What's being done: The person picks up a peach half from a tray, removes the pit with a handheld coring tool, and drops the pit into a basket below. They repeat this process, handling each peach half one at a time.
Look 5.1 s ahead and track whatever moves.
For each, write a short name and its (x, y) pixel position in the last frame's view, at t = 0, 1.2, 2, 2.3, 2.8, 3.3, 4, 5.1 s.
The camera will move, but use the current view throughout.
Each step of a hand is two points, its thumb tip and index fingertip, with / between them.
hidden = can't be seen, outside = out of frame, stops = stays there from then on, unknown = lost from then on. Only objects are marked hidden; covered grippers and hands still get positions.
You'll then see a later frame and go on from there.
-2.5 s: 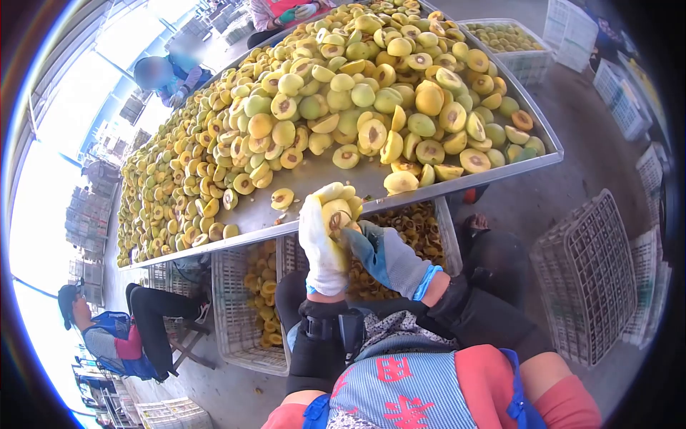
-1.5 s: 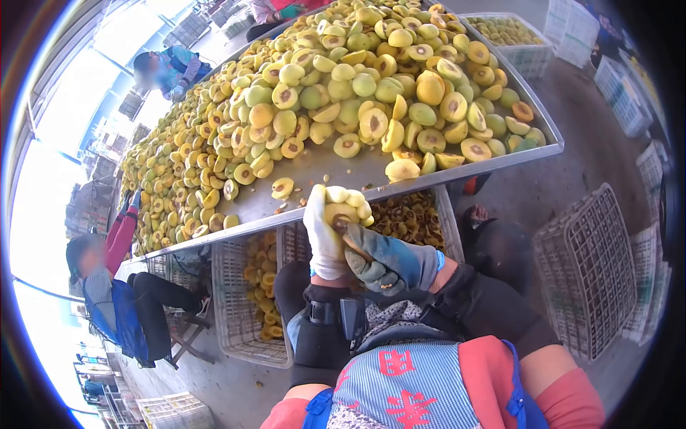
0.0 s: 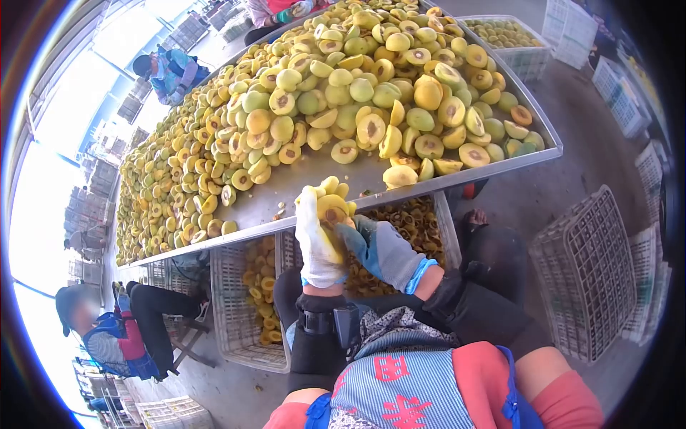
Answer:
wooden-handled coring tool: (347, 223) (363, 252) (367, 255) (360, 246) (351, 214) (362, 206) (366, 221) (364, 239)
orange-yellow peach half: (257, 120) (257, 120) (257, 120) (249, 117) (273, 152) (343, 197) (352, 209) (366, 221)
left hand: (306, 193)/(321, 186) (309, 186)/(325, 193) (225, 209)/(210, 203) (266, 123)/(258, 106) (256, 148)/(260, 133) (309, 178)/(340, 169) (344, 192)/(349, 180) (365, 196)/(384, 218)
right hand: (340, 229)/(343, 228) (367, 249)/(368, 262) (362, 263)/(376, 258) (356, 256)/(369, 251) (344, 226)/(352, 217) (354, 219)/(361, 220) (356, 231)/(350, 230) (368, 234)/(384, 274)

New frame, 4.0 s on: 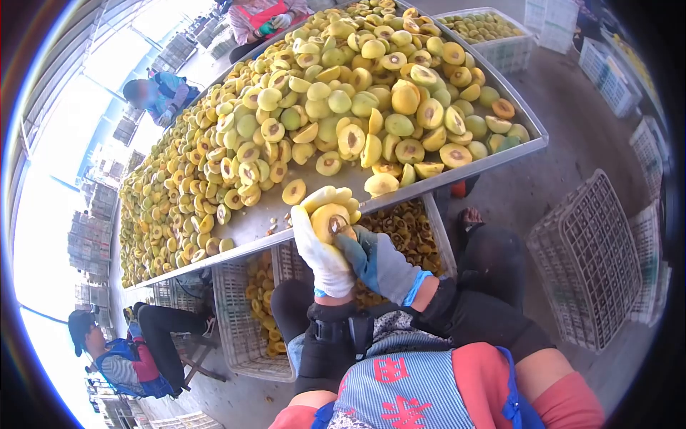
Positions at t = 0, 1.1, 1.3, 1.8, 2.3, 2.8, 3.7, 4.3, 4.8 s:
wooden-handled coring tool: (347, 232) (345, 250) (345, 259) (373, 258) (349, 238) (349, 244) (352, 280) hidden hidden
orange-yellow peach half: (330, 222) (346, 233) (336, 237) (312, 224) (327, 235) (336, 238) (302, 261) hidden hidden
left hand: (320, 207)/(326, 194) (341, 209)/(363, 228) (319, 206)/(350, 227) (288, 203)/(311, 196) (303, 210)/(332, 207) (310, 215)/(340, 216) (244, 246)/(284, 218) outside outside
right hand: (337, 243)/(334, 241) (347, 245)/(367, 282) (349, 244)/(365, 289) (365, 264)/(378, 261) (344, 248)/(356, 239) (341, 254)/(342, 256) (338, 301)/(336, 301) (311, 381)/(308, 353) (319, 405)/(310, 374)

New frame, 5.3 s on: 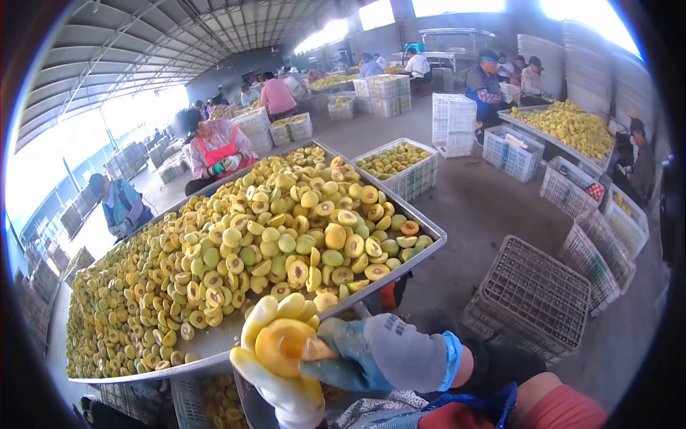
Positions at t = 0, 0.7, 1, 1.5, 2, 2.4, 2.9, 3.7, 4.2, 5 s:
wooden-handled coring tool: (316, 350) (298, 321) (302, 326) (302, 330) (299, 337) (296, 341) (300, 344) (315, 375) (334, 408) (329, 334)
orange-yellow peach half: (284, 346) (272, 321) (284, 322) (287, 326) (288, 328) (286, 330) (280, 328) (272, 354) (262, 391) (267, 337)
left hand: (224, 357)/(262, 303) (255, 320)/(257, 303) (259, 317)/(270, 303) (270, 317)/(276, 307) (270, 317)/(277, 313) (262, 318)/(276, 313) (249, 318)/(260, 309) (211, 422)/(185, 355) (195, 413)/(177, 356) (227, 332)/(249, 310)
right hand: (322, 363)/(314, 349) (299, 332)/(301, 325) (303, 337)/(305, 326) (304, 338)/(311, 331) (297, 339)/(296, 349) (296, 334)/(304, 359) (297, 353)/(299, 350) (314, 392)/(304, 376) (328, 406)/(325, 389) (329, 335)/(329, 355)

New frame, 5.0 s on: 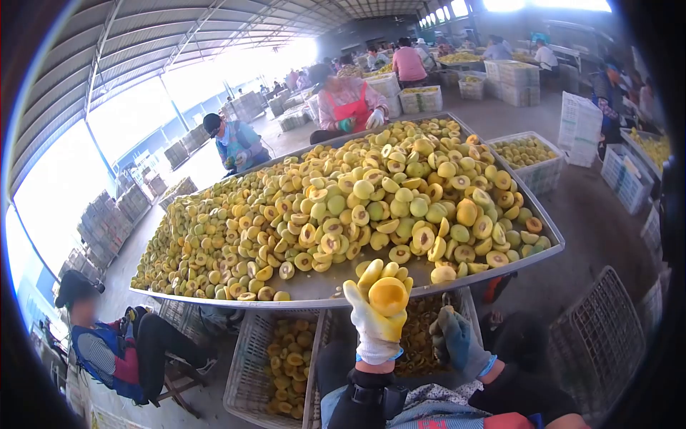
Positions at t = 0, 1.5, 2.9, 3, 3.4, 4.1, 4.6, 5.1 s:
wooden-handled coring tool: (446, 308) (396, 288) (402, 287) (403, 290) (398, 296) (416, 290) (440, 327) (432, 306)
orange-yellow peach half: (388, 296) (382, 277) (395, 282) (393, 283) (393, 285) (404, 284) (407, 284) (399, 283)
left hand: (349, 281)/(378, 263) (362, 263)/(376, 260) (379, 267)/(393, 267) (377, 267)/(392, 269) (376, 266)/(390, 266) (379, 271)/(401, 263) (355, 277)/(384, 247) (361, 267)/(388, 249)
right hand: (446, 309)/(437, 330) (394, 295)/(405, 296) (406, 280)/(405, 314) (406, 282)/(406, 316) (398, 296)/(395, 318) (414, 298)/(426, 301) (417, 327)/(426, 322) (422, 312)/(433, 310)

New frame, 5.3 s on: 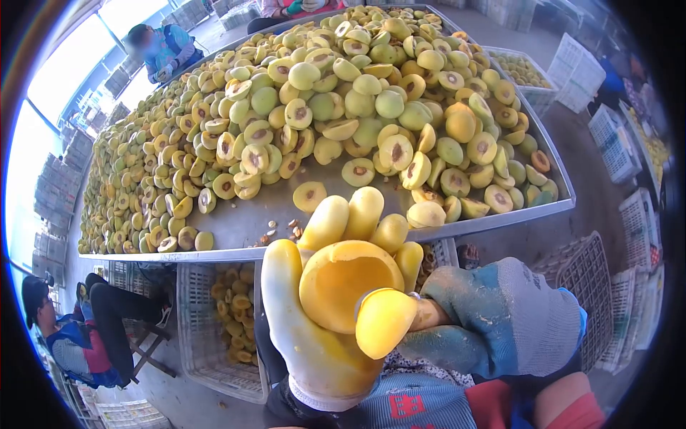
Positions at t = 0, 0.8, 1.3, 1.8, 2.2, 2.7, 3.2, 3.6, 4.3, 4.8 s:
wooden-handled coring tool: (424, 313) (463, 413) (457, 358) (447, 303) (433, 247) (412, 207) (407, 226) (375, 254) (367, 269) (371, 270)
orange-yellow peach half: (350, 285) (378, 361) (387, 375) (390, 375) (343, 268) (380, 234) (359, 227) (364, 245) (360, 247) (363, 251)
left hand: (269, 248)/(327, 198) (266, 297)/(367, 208) (265, 329)/(364, 263) (278, 293)/(369, 221) (257, 239)/(319, 188) (392, 227)/(373, 194) (360, 215)/(350, 185) (319, 216)/(341, 201) (318, 228)/(337, 200) (336, 238)/(351, 209)
right hand: (411, 325)/(428, 309) (391, 395)/(403, 369) (394, 389)/(405, 362) (419, 380)/(428, 353) (422, 279)/(431, 258) (401, 226)/(408, 224) (404, 246)/(415, 242) (379, 276)/(382, 263) (367, 285)/(361, 279) (373, 281)/(361, 289)

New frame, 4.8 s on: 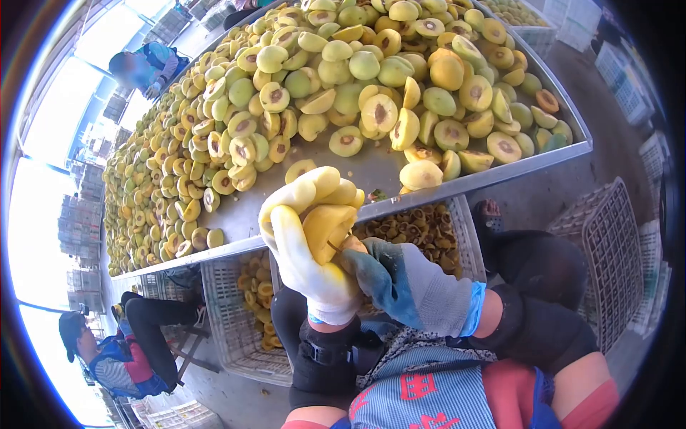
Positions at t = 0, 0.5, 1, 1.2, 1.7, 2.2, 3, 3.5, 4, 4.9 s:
wooden-handled coring tool: (350, 248) (355, 244) (362, 237) (361, 240) (357, 247) (397, 197) (408, 234) (413, 240) (533, 137) (487, 119)
orange-yellow peach half: (328, 231) (336, 220) (343, 226) (344, 226) (339, 219) (330, 212) (351, 222) (372, 232) hidden hidden
left hand: (293, 221)/(311, 187) (280, 213)/(305, 168) (317, 213)/(339, 181) (301, 207)/(339, 184) (289, 196)/(326, 171) (324, 194)/(321, 165) (399, 215)/(350, 183) (377, 224)/(361, 178) (196, 276)/(356, 154) unknown
right hand: (349, 260)/(345, 269) (359, 245)/(354, 280) (360, 244)/(353, 266) (363, 249)/(357, 278) (370, 249)/(377, 288) (401, 224)/(407, 203) (425, 250)/(431, 211) (433, 253)/(443, 227) (565, 116)/(507, 104) (500, 77)/(458, 126)

